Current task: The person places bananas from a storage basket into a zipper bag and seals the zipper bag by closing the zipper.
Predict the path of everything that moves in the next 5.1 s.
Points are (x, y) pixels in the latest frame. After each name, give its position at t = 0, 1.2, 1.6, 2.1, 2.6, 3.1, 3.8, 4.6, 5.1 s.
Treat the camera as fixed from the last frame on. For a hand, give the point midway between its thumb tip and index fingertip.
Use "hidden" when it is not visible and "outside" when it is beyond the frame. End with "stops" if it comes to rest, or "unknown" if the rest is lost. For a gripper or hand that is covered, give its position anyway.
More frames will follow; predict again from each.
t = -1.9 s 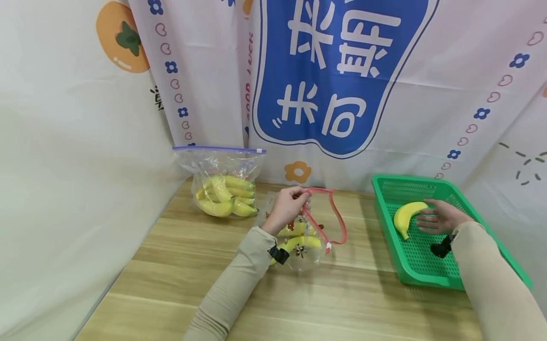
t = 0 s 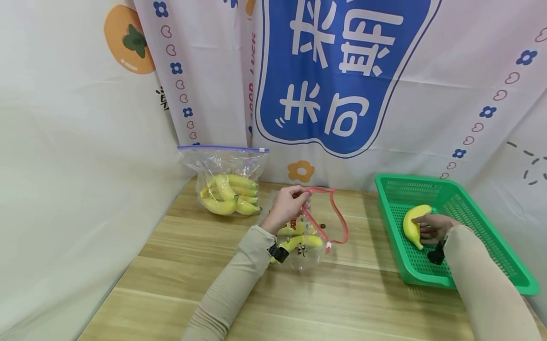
yellow banana: (411, 224) (412, 232) (416, 229) (414, 219) (405, 207) (401, 208) (383, 211) (361, 229) (340, 224)
right hand: (406, 224) (405, 228) (407, 228) (404, 216) (394, 205) (390, 204) (379, 211) (362, 228) (346, 223)

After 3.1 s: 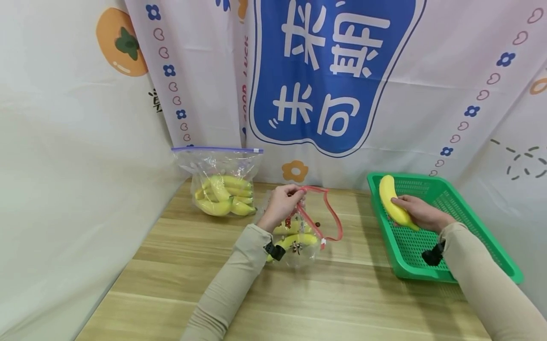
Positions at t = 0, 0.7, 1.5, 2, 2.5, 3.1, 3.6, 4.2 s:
yellow banana: (391, 205) (374, 208) (353, 226) (334, 222) (325, 221) (318, 220) (315, 219) (304, 219)
right hand: (381, 201) (371, 208) (355, 225) (340, 221) (329, 218) (319, 216) (314, 217) (306, 213)

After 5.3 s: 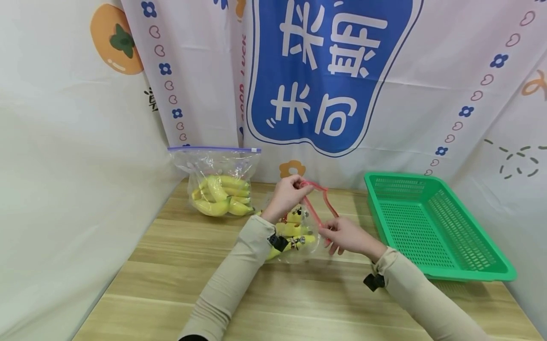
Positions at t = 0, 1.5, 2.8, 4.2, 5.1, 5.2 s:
cartoon-printed bag with red zipper: (297, 226) (314, 223) (319, 218) (314, 221) stops
left hand: (303, 186) (276, 180) (273, 172) (306, 178) (336, 181) (336, 181)
right hand: (312, 235) (343, 188) (354, 175) (349, 179) (346, 182) (346, 182)

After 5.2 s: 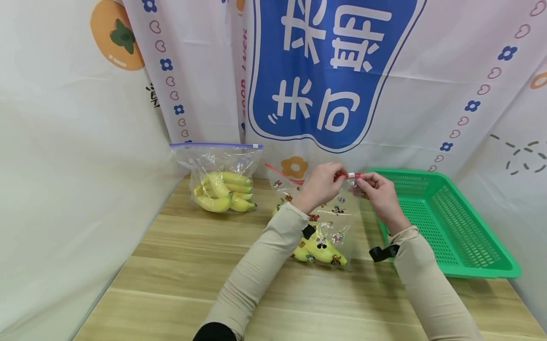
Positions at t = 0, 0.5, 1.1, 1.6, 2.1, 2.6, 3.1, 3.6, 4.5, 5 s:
left hand: (338, 178) (342, 180) (342, 182) (335, 181) (335, 182) (326, 181) (316, 178) (308, 177) (294, 176) (288, 174)
right hand: (348, 179) (345, 181) (347, 181) (352, 179) (353, 179) (355, 179) (357, 179) stops

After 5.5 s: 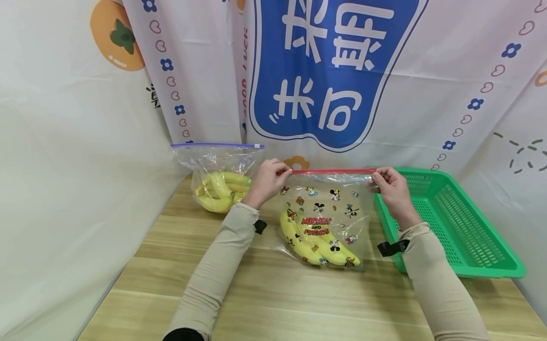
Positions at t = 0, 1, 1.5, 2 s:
cartoon-printed bag with red zipper: (323, 218) (323, 208) (324, 198) (325, 194)
left hand: (284, 173) (276, 165) (273, 157) (278, 153)
right hand: (364, 174) (364, 164) (367, 157) (368, 155)

